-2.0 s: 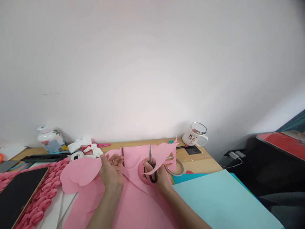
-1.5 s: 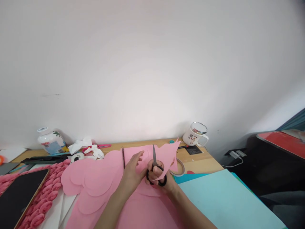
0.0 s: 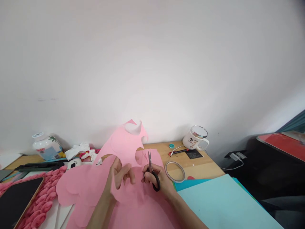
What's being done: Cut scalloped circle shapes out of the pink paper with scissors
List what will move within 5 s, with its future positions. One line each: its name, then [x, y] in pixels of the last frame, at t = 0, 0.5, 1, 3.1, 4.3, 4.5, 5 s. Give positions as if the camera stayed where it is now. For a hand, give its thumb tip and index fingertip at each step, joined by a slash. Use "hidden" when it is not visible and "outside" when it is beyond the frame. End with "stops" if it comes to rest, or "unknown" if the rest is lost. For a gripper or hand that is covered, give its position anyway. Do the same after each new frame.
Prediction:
black-handled scissors: [151, 172] [154, 170] [152, 172] outside [158, 166] [154, 169] [151, 168]
pink paper piece with curved cutouts: [123, 146] [126, 152] [130, 161] [149, 170] [134, 159] [128, 157] [124, 158]
left hand: [133, 162]/[129, 166] [138, 166]/[133, 177] unknown
right hand: [145, 173]/[145, 175] [145, 169]/[146, 165] [141, 174]/[147, 171] outside [146, 169]/[154, 167] [143, 171]/[150, 168] [141, 169]/[148, 167]

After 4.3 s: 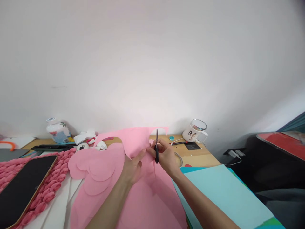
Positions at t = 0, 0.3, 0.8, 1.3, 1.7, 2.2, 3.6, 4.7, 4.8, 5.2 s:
black-handled scissors: [157, 148] [153, 150] [151, 150] [150, 154] [190, 202] [209, 222] hidden [224, 192] [231, 223] [183, 158]
pink paper piece with curved cutouts: [136, 141] [131, 140] [127, 142] [126, 141] [129, 139] [138, 140] [153, 152] [145, 145] stops
small pink paper scrap: hidden hidden hidden hidden hidden hidden hidden [207, 218] outside outside
left hand: [146, 151]/[141, 146] [142, 148]/[140, 144] [137, 148]/[137, 147] [135, 144]/[141, 142] [135, 145]/[134, 145] [145, 150]/[144, 153] [152, 161]/[151, 172] [145, 152]/[147, 157] [147, 153]/[148, 156] [149, 153]/[149, 154]
right hand: [147, 150]/[154, 149] [144, 151]/[150, 150] [142, 150]/[148, 150] [139, 155]/[146, 154] outside/[181, 215] outside unknown

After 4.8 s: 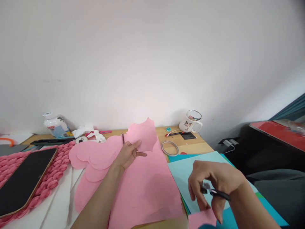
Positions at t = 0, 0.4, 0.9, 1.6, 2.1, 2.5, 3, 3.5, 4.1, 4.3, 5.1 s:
black-handled scissors: [214, 192] [176, 144] [151, 144] [147, 151] [149, 148] [147, 152] [150, 149] stops
pink paper piece with curved cutouts: [142, 135] [142, 135] [132, 131] [132, 134] [134, 134] [133, 134] [134, 135] stops
small pink paper scrap: [202, 219] outside hidden hidden hidden hidden hidden hidden hidden hidden hidden
left hand: [143, 142]/[144, 145] [145, 142]/[145, 143] [139, 136]/[136, 137] [141, 138]/[137, 139] [143, 140]/[139, 143] [145, 142]/[141, 149] [145, 142]/[143, 147] [144, 144]/[141, 147] [144, 143]/[140, 142] [146, 143]/[144, 148] [146, 140]/[143, 146]
right hand: [224, 221]/[208, 200] [166, 146]/[167, 141] [144, 145]/[144, 142] [138, 156]/[142, 152] [141, 153]/[147, 148] [138, 154]/[143, 151] [141, 151]/[146, 148] [140, 151]/[145, 148] [142, 148]/[147, 147] [141, 149]/[146, 148] [141, 151]/[145, 149]

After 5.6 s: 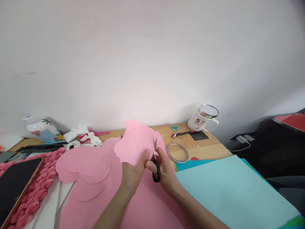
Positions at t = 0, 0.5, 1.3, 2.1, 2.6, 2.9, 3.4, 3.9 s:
left hand: [148, 150]/[142, 149] [150, 150]/[147, 159] [148, 150]/[145, 157] [144, 149]/[144, 157] [147, 150]/[145, 155] [149, 150]/[147, 154] [148, 151]/[146, 156] [149, 151]/[146, 160]

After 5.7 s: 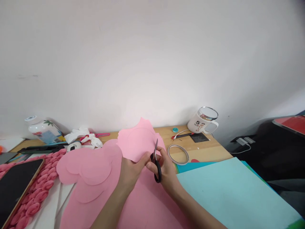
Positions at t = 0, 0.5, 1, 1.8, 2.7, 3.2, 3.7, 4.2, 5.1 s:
left hand: [148, 153]/[146, 149] [148, 153]/[146, 153] [148, 153]/[147, 161] [147, 151]/[144, 151] [147, 151]/[145, 157] [146, 151]/[142, 163] [147, 150]/[143, 161] [148, 154]/[145, 151] [146, 152]/[143, 161]

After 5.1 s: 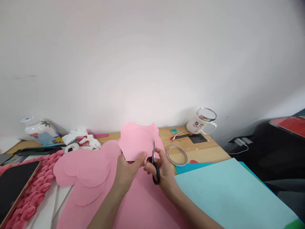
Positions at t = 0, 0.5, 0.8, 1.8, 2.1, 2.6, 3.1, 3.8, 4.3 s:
left hand: [145, 154]/[142, 163] [145, 153]/[140, 165] [144, 152]/[138, 165] [145, 154]/[139, 163] [144, 153]/[136, 167] [146, 154]/[141, 165] stops

